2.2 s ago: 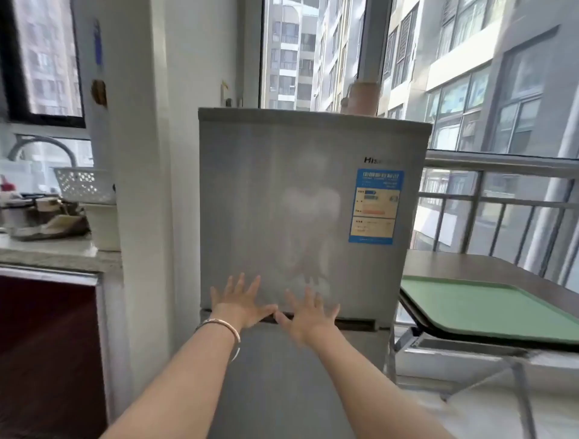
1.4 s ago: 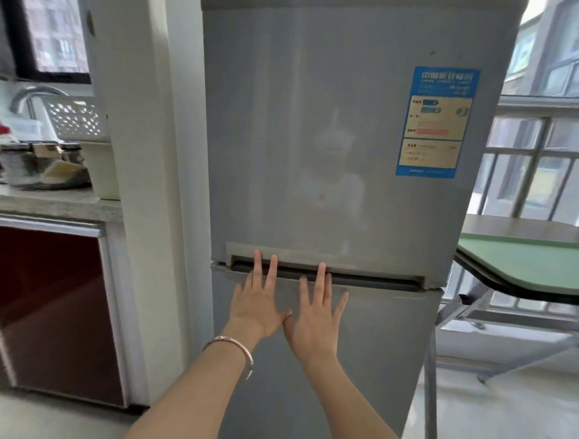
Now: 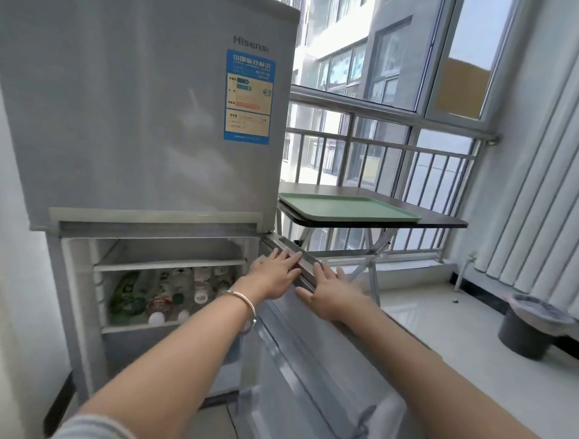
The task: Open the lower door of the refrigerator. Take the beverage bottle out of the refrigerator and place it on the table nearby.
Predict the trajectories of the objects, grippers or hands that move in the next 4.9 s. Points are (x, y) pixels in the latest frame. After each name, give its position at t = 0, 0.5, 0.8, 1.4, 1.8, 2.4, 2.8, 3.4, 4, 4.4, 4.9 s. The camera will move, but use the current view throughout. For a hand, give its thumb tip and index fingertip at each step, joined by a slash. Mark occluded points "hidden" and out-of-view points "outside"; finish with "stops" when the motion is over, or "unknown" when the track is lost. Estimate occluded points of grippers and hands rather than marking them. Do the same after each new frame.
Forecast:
grey lower refrigerator door: (317, 371) (369, 364) (367, 348) stops
white-capped bottle with white and green label: (223, 279) (223, 279) (223, 279) (223, 279) (222, 281) (214, 282) (242, 237) (316, 158) (297, 168) (296, 172) (296, 172)
left hand: (299, 269)/(300, 251) (320, 275)/(315, 251) (259, 271)/(253, 248) (202, 292)/(203, 275) (205, 298)/(203, 284) (213, 298)/(212, 273) (246, 243)/(245, 228) (313, 156)/(316, 165) (307, 167)/(302, 178) (271, 193)/(276, 216) (197, 285)/(200, 278)
right hand: (298, 287)/(318, 262) (325, 281)/(345, 255) (255, 266)/(262, 236) (215, 307)/(218, 287) (215, 312)/(217, 289) (216, 281)/(212, 264) (246, 218)/(257, 191) (304, 176)/(315, 171) (295, 179)/(306, 174) (268, 206)/(267, 215) (207, 297)/(208, 292)

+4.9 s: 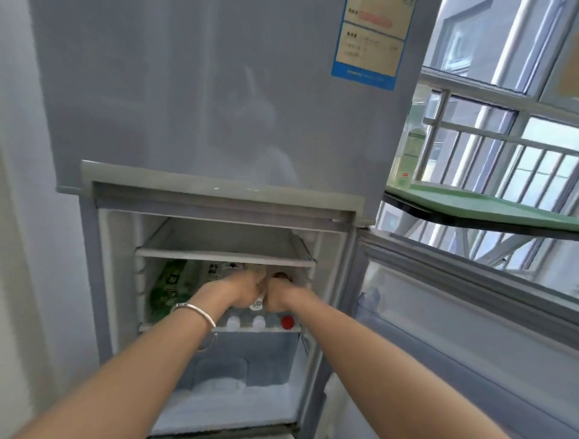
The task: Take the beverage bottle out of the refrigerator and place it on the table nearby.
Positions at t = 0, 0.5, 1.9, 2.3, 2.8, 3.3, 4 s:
clear bottle with cartoon label: (257, 286) (258, 279) (477, 131) (476, 138) (442, 146) stops
left hand: (259, 287)/(260, 278) (242, 299)/(239, 289) (513, 75)/(467, 72) (470, 128)/(451, 139) (473, 155)/(450, 165) (432, 171)/(429, 176) (236, 302)/(238, 296)
right hand: (268, 304)/(268, 297) (253, 312)/(250, 293) (509, 110)/(476, 121) (462, 161)/(460, 159) (435, 171)/(429, 170) (435, 162)/(433, 170) (241, 301)/(245, 301)

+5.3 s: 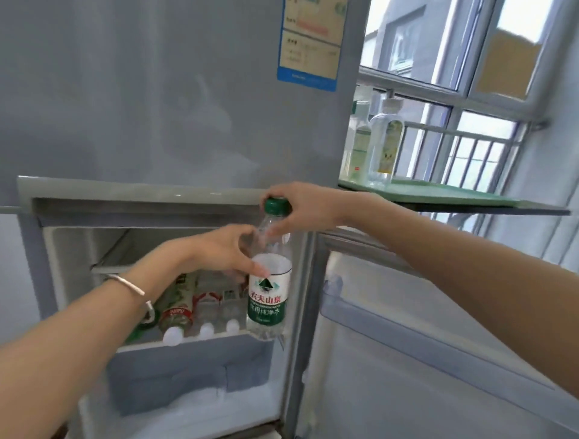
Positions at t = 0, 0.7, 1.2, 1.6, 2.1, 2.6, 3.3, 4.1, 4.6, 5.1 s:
green-capped water bottle with green and white label: (270, 272) (431, 115) (411, 142) stops
unlabelled clear water bottle with green cap: (156, 286) (156, 286) (156, 286) (156, 286) (156, 286) (156, 286) (148, 291) (233, 264) (401, 121) (450, 142)
left hand: (267, 275)/(270, 247) (438, 101)/(420, 106) (435, 144)/(413, 157) (422, 138)/(416, 154) (322, 209)/(322, 225) (165, 324)/(165, 293) (154, 318)/(136, 301) (256, 195)/(228, 191) (404, 84)/(380, 81) (454, 143)/(438, 157)
right hand: (262, 232)/(263, 212) (431, 141)/(426, 143) (413, 160)/(413, 167) (414, 145)/(418, 140) (314, 226)/(324, 231) (187, 331)/(184, 311) (194, 338)/(182, 291) (243, 291)/(233, 266) (409, 136)/(404, 144) (441, 156)/(447, 155)

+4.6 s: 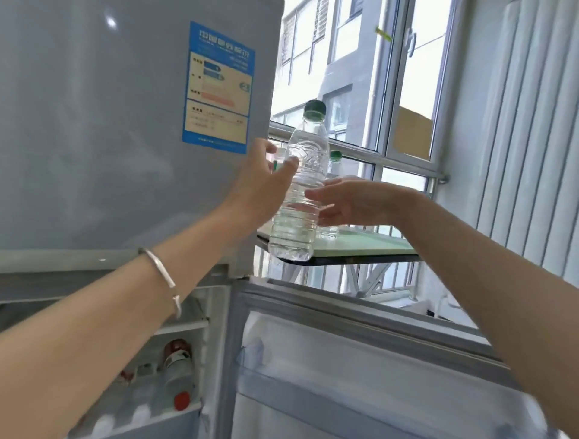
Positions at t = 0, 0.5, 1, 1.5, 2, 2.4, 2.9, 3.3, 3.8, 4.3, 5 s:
unlabelled clear water bottle with green cap: (300, 184) (362, 198) (356, 198) stops
large green plum tea bottle: outside outside outside outside outside outside outside outside outside (196, 286) (317, 195)
left hand: (296, 154)/(280, 148) (362, 200)/(353, 211) (364, 199)/(351, 208) (357, 179)/(346, 202) (235, 252)/(218, 305) (42, 404)/(23, 416) (22, 431)/outside outside (49, 330)/outside (250, 180)/(199, 196) (316, 178)/(304, 167)
right hand: (307, 198)/(304, 205) (355, 210)/(360, 209) (345, 210)/(356, 211) (346, 220)/(345, 225) (161, 332)/(174, 333) outside/(69, 407) outside/(51, 392) (67, 432)/(63, 377) outside/(21, 421) (227, 279)/(219, 265) (320, 191)/(313, 196)

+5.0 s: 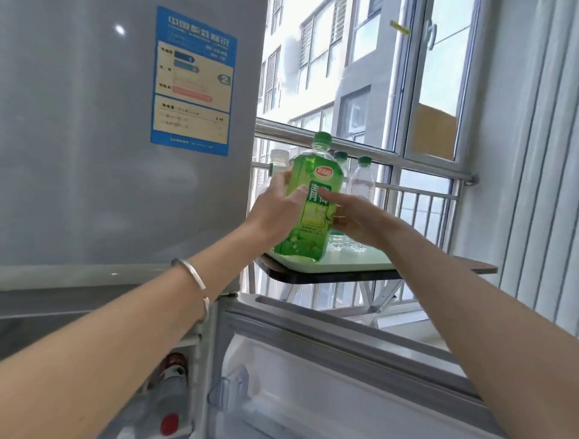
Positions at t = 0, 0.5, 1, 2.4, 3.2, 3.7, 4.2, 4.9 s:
large green plum tea bottle: (309, 201) (299, 203) stops
grape tea bottle with red and white label: (46, 415) (46, 415) (46, 415) (16, 417) (104, 345) (331, 152) (346, 197) (342, 193)
left hand: (307, 181)/(297, 169) (302, 202)/(283, 183) (212, 311)/(213, 316) (15, 427)/outside (167, 211)/(136, 228) (316, 196)/(316, 140) (352, 233)/(344, 216) (258, 241)/(264, 240)
right hand: (315, 196)/(310, 202) (302, 203)/(317, 198) (221, 295)/(215, 312) outside/(76, 392) (132, 375)/(105, 337) (336, 155)/(325, 164) (341, 204)/(343, 209) (259, 221)/(258, 228)

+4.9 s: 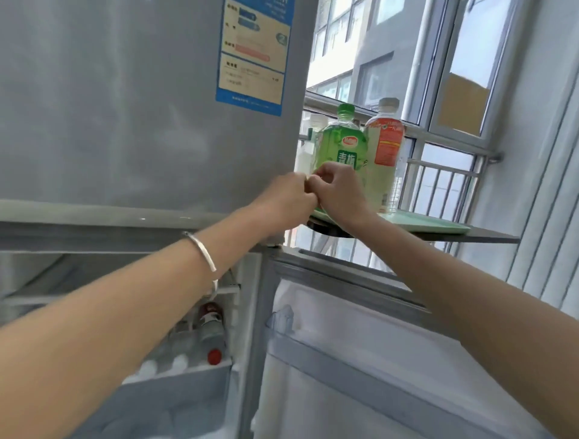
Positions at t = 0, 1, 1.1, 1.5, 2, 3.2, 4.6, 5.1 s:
white-capped water bottle with red and white label: (156, 353) (149, 342) (150, 342) (137, 334) (115, 369) (439, 163) (395, 185) (395, 185)
left hand: (310, 197)/(313, 197) (164, 361)/(141, 344) (168, 357)/(131, 339) (133, 344)/(122, 339) (163, 275)/(145, 276) (437, 178)/(425, 182) (258, 234)/(253, 241) (156, 365)/(165, 351)
right hand: (308, 180)/(307, 186) (173, 365)/(173, 335) (174, 367)/(175, 335) (171, 367)/(172, 332) (145, 380)/(136, 370) (431, 166)/(427, 172) (266, 214)/(260, 219) (177, 367)/(180, 350)

